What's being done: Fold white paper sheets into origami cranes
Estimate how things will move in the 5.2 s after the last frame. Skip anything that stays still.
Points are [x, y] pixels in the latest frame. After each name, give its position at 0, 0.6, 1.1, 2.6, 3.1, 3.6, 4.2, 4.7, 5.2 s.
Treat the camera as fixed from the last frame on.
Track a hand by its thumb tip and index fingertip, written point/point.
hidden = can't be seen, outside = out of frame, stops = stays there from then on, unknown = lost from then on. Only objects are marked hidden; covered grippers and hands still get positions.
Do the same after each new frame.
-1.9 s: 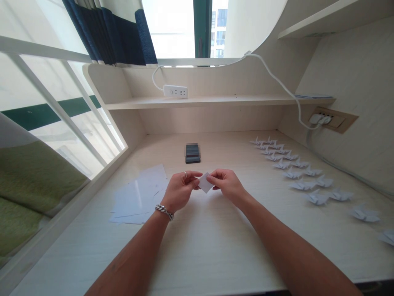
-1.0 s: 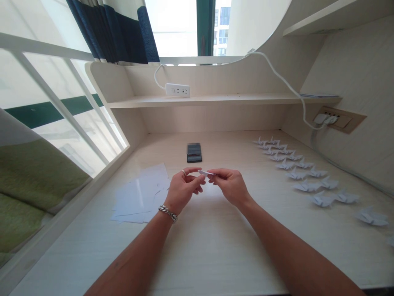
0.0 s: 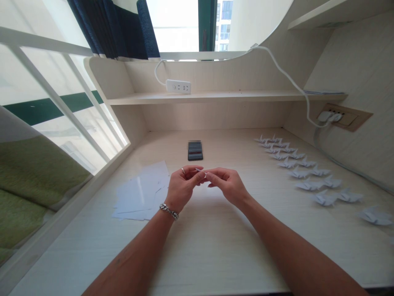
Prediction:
partly folded white origami paper: [203, 173] [203, 173] [206, 177] [202, 177] [204, 181] [204, 180] [204, 178] [204, 186] [204, 179]
left hand: [206, 173]/[203, 170] [208, 177]/[205, 170] [209, 178]/[207, 172] [206, 179]/[202, 164] [209, 182]/[208, 171] [206, 179]/[207, 173] [205, 176]/[208, 180] [199, 168]/[199, 167] [209, 182]/[210, 175]
right hand: [207, 175]/[202, 176] [205, 176]/[202, 177] [208, 173]/[205, 179] [210, 174]/[204, 174] [209, 175]/[208, 172] [210, 175]/[207, 173] [209, 177]/[208, 177] [208, 185]/[208, 185] [209, 176]/[208, 173]

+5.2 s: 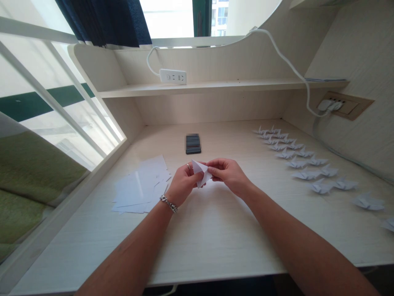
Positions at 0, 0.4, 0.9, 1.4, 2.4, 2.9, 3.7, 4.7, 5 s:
left hand: [206, 175]/[207, 167] [201, 169]/[197, 160] [203, 171]/[200, 160] [203, 171]/[202, 163] [206, 171]/[206, 165] [207, 175]/[205, 161] [207, 175]/[205, 162] [209, 170]/[206, 169] [207, 165]/[205, 171]
right hand: [206, 169]/[205, 166] [201, 175]/[203, 163] [206, 172]/[201, 164] [209, 172]/[201, 166] [203, 172]/[202, 169] [208, 167]/[205, 166] [207, 169]/[205, 166] [206, 171]/[205, 167] [205, 168]/[205, 168]

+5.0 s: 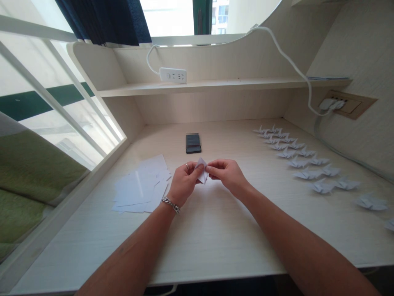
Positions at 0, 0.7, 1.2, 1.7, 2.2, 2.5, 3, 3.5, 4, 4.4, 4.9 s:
partly folded white origami paper: [202, 170] [199, 168] [200, 169] [204, 166] [206, 167] [205, 168] [204, 169] [204, 170] [205, 174] [209, 176] [207, 171]
left hand: [207, 165]/[205, 171] [203, 163]/[200, 166] [204, 164]/[201, 166] [198, 160]/[203, 161] [206, 167]/[205, 166] [207, 165]/[204, 168] [207, 167]/[205, 169] [207, 169]/[204, 170] [210, 173]/[206, 175] [211, 178]/[209, 181] [209, 169]/[208, 172]
right hand: [205, 168]/[205, 168] [197, 178]/[201, 167] [202, 172]/[203, 163] [206, 163]/[207, 164] [206, 165]/[206, 166] [206, 163]/[203, 166] [204, 165]/[202, 168] [204, 166]/[202, 170] [205, 168]/[204, 168] [210, 160]/[210, 162] [204, 168]/[202, 167]

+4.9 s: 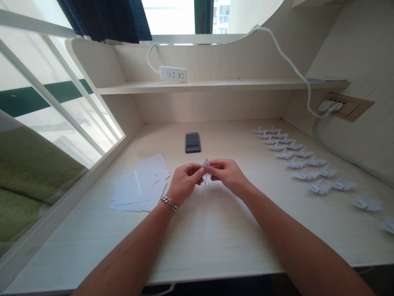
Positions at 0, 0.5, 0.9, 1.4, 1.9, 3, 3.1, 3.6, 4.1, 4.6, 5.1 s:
partly folded white origami paper: [206, 171] [209, 168] [208, 168] [211, 164] [209, 164] [205, 174] [205, 174] [206, 166] [207, 174] [204, 174] [207, 176]
left hand: [209, 168]/[207, 171] [210, 169]/[205, 166] [211, 171]/[204, 164] [215, 178]/[209, 168] [217, 175]/[212, 183] [204, 169]/[202, 167] [205, 169]/[202, 165] [211, 172]/[206, 176] [207, 171]/[204, 174] [203, 171]/[199, 174] [202, 167]/[198, 174]
right hand: [204, 167]/[202, 167] [205, 165]/[204, 165] [205, 165]/[204, 165] [209, 161]/[208, 161] [207, 162]/[207, 162] [206, 170]/[206, 167] [204, 171]/[208, 168] [207, 165]/[211, 158] [205, 169]/[207, 172] [204, 174]/[204, 176] [207, 173]/[208, 177]

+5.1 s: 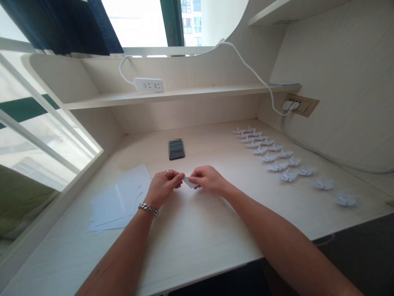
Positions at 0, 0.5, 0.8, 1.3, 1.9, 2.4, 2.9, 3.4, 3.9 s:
partly folded white origami paper: [190, 182] [192, 177] [194, 175] [188, 174] [188, 171] [188, 171] [187, 171] stops
left hand: [184, 174]/[182, 181] [190, 177]/[188, 180] [179, 170]/[177, 175] [184, 173]/[181, 174] [185, 172]/[183, 171] stops
right hand: [190, 179]/[191, 183] [190, 183]/[190, 180] [193, 182]/[192, 178] [191, 175]/[190, 170] [193, 170]/[190, 165] [195, 168]/[190, 165] [189, 173]/[192, 172] [183, 182]/[186, 175] [187, 177]/[187, 174]

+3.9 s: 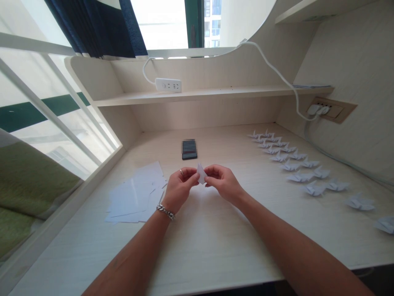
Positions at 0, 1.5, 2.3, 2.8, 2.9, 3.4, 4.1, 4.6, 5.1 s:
partly folded white origami paper: [201, 174] [206, 183] [207, 186] [204, 183] [204, 184] [201, 183] stops
left hand: [201, 174]/[199, 173] [206, 179]/[205, 170] [208, 184]/[204, 173] [205, 179]/[201, 173] [205, 177]/[202, 175] [203, 176]/[198, 175] [201, 175]/[192, 168] [206, 179]/[201, 182] [203, 174]/[200, 181]
right hand: [202, 178]/[202, 175] [203, 172]/[204, 171] [204, 174]/[207, 170] [201, 178]/[203, 178] [201, 180]/[203, 179] [199, 184]/[204, 189] [199, 190]/[204, 195] [200, 185]/[204, 191] [201, 182]/[202, 188]

